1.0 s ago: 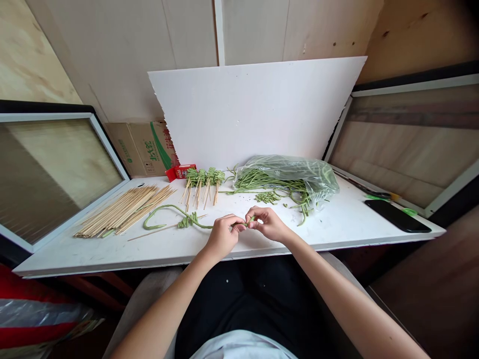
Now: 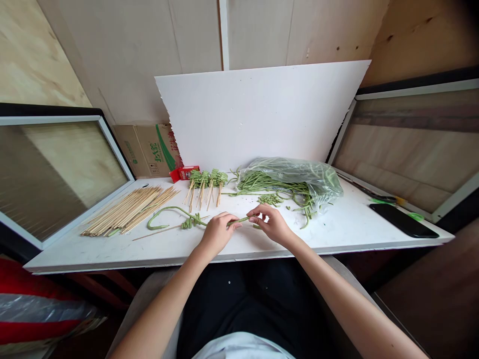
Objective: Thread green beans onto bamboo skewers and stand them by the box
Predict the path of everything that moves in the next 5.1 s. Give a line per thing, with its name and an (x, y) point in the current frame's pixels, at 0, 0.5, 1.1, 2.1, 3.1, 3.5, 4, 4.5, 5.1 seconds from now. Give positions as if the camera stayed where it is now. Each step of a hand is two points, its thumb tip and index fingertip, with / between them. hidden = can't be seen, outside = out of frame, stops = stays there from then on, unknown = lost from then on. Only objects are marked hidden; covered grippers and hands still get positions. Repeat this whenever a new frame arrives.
long green bean: (182, 210) (183, 211) (182, 209) (183, 212) (185, 211) (187, 210) (174, 204) (177, 207) (190, 210)
left hand: (240, 224)/(241, 221) (239, 224)/(246, 228) (238, 219)/(242, 219) (236, 223)/(243, 220) (235, 221)/(241, 223) (234, 221)/(242, 226) (207, 204)/(218, 202) (215, 205)/(218, 197) (235, 221)/(237, 215)
right hand: (249, 218)/(247, 217) (246, 221)/(245, 225) (254, 213)/(254, 213) (244, 219)/(243, 218) (243, 220)/(243, 222) (243, 221)/(243, 223) (261, 210)/(263, 212) (254, 211)/(254, 212) (246, 215)/(244, 215)

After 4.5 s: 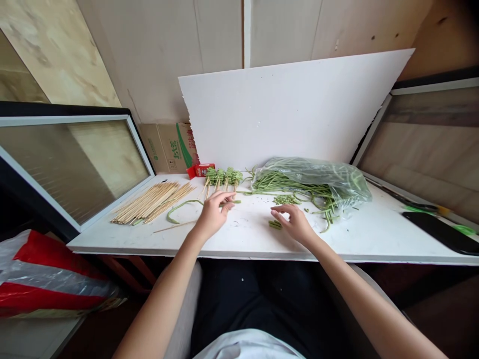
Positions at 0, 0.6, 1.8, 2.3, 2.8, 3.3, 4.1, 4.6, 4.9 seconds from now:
long green bean: (198, 201) (209, 206) (212, 210) stops
left hand: (233, 202)/(237, 194) (253, 220)/(255, 214) (256, 224)/(259, 232) (255, 221)/(260, 223) (258, 223)/(260, 223) (254, 221)/(259, 206) (255, 223)/(259, 226) (252, 223)/(258, 228) (255, 219)/(258, 218)
right hand: (272, 211)/(271, 212) (264, 215)/(262, 214) (264, 222)/(261, 226) (268, 215)/(267, 213) (278, 211)/(278, 220) (262, 222)/(259, 219) (263, 220)/(260, 224) (266, 220)/(263, 224) (280, 208)/(281, 210)

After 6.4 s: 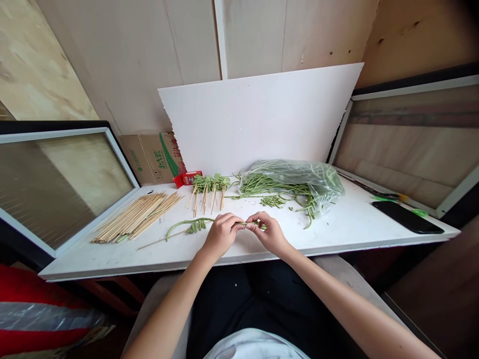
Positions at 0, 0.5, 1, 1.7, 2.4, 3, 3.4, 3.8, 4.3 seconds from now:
left hand: (243, 225)/(245, 225) (243, 227)/(247, 234) (247, 231)/(250, 240) (248, 227)/(246, 233) (237, 222)/(247, 224) (241, 225)/(248, 217) (239, 227)/(247, 216) (238, 222)/(240, 224) (244, 226)/(246, 227)
right hand: (246, 223)/(247, 223) (246, 226)/(247, 229) (252, 232)/(252, 234) (248, 225)/(249, 228) (257, 215)/(256, 213) (267, 212)/(270, 216) (245, 230)/(245, 225) (246, 226)/(245, 221) (248, 223)/(249, 224)

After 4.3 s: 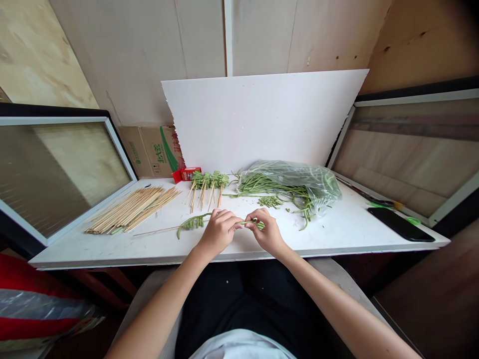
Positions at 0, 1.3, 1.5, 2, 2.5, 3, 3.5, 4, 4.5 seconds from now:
long green bean: (208, 214) (206, 208) (206, 210) (207, 209) (207, 209) (197, 206) (196, 205) (203, 208) (211, 213)
left hand: (241, 224)/(243, 225) (233, 221)/(239, 226) (235, 222)/(241, 225) (237, 222)/(240, 230) (236, 222)/(241, 230) (226, 216)/(230, 221) (229, 216)/(232, 220) (225, 221)/(241, 209) (218, 216)/(227, 211)
right hand: (245, 221)/(246, 223) (242, 225)/(244, 224) (243, 223)/(245, 224) (240, 226)/(242, 226) (243, 227)/(244, 228) (253, 217)/(254, 218) (270, 212)/(272, 214) (253, 212)/(250, 213) (243, 221)/(242, 219)

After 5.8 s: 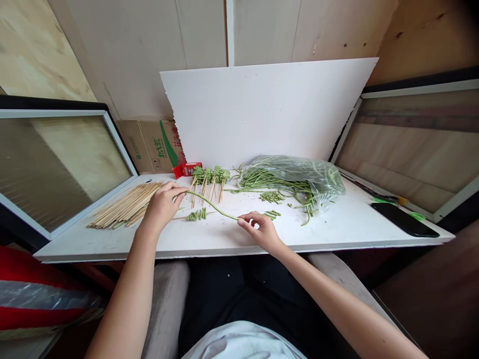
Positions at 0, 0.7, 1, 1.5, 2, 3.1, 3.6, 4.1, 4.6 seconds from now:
long green bean: (205, 199) (217, 209) (225, 208) (225, 210) (226, 209) (222, 209) (217, 213) (218, 211) (213, 211)
left hand: (184, 193)/(190, 189) (205, 207)/(205, 208) (193, 211)/(196, 210) (193, 214)/(198, 216) (198, 212)/(203, 215) (241, 216)/(243, 209) (242, 216)/(242, 218) (244, 217)/(243, 220) (243, 221)/(243, 231)
right hand: (239, 220)/(238, 222) (258, 204)/(254, 208) (260, 202)/(257, 208) (261, 202)/(259, 209) (260, 203)/(258, 210) (248, 214)/(245, 212) (245, 217)/(245, 216) (247, 216)/(246, 217) (245, 220)/(246, 224)

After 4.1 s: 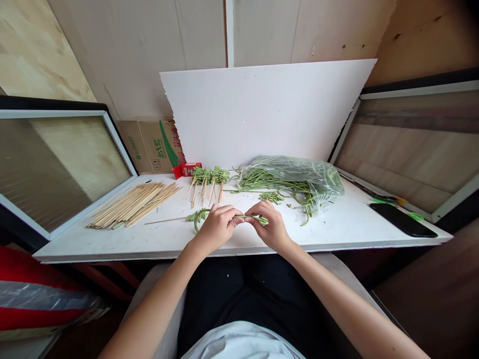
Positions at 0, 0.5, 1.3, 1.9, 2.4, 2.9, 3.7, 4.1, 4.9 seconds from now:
left hand: (244, 218)/(243, 220) (242, 221)/(242, 231) (239, 214)/(240, 220) (238, 216)/(240, 217) (237, 216)/(246, 203) (237, 212)/(238, 214) (238, 216)/(240, 224) (238, 215)/(238, 218) (235, 214)/(244, 201)
right hand: (246, 216)/(246, 217) (244, 220)/(246, 224) (272, 202)/(276, 207) (273, 201)/(271, 210) (249, 213)/(246, 206) (246, 216)/(245, 212) (246, 221)/(246, 222) (271, 203)/(273, 206) (247, 219)/(245, 210)

